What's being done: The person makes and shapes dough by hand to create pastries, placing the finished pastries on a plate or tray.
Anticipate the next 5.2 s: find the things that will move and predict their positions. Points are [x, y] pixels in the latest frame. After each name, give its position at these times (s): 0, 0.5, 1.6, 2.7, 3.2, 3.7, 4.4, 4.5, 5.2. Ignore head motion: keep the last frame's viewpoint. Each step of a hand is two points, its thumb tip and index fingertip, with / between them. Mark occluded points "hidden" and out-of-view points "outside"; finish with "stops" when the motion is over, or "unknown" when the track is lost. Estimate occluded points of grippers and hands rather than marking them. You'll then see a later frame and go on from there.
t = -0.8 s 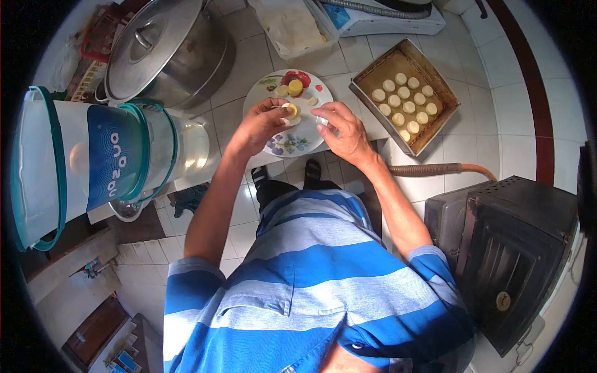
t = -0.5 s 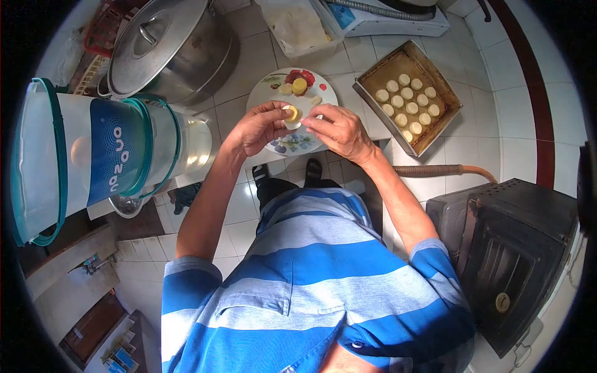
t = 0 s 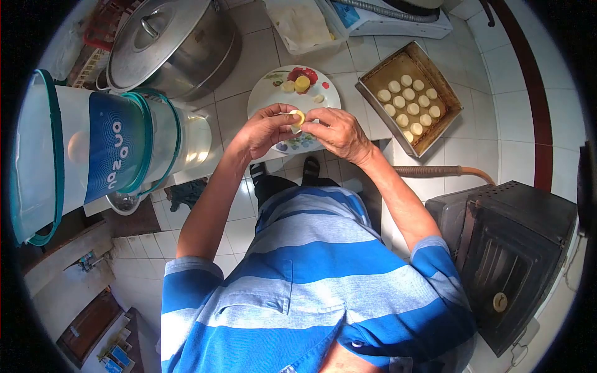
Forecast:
pale dough wrapper with yellow filling: [297, 119] [304, 122] [309, 117] [309, 126] [306, 122] [305, 118] [308, 119] stops
right hand: [313, 134]/[307, 126] [306, 123]/[303, 104] [313, 120]/[311, 106] [317, 121]/[311, 113] [311, 129]/[315, 110] [310, 123]/[312, 116] [312, 114]/[314, 107] [314, 119]/[314, 109] [314, 124]/[317, 115]

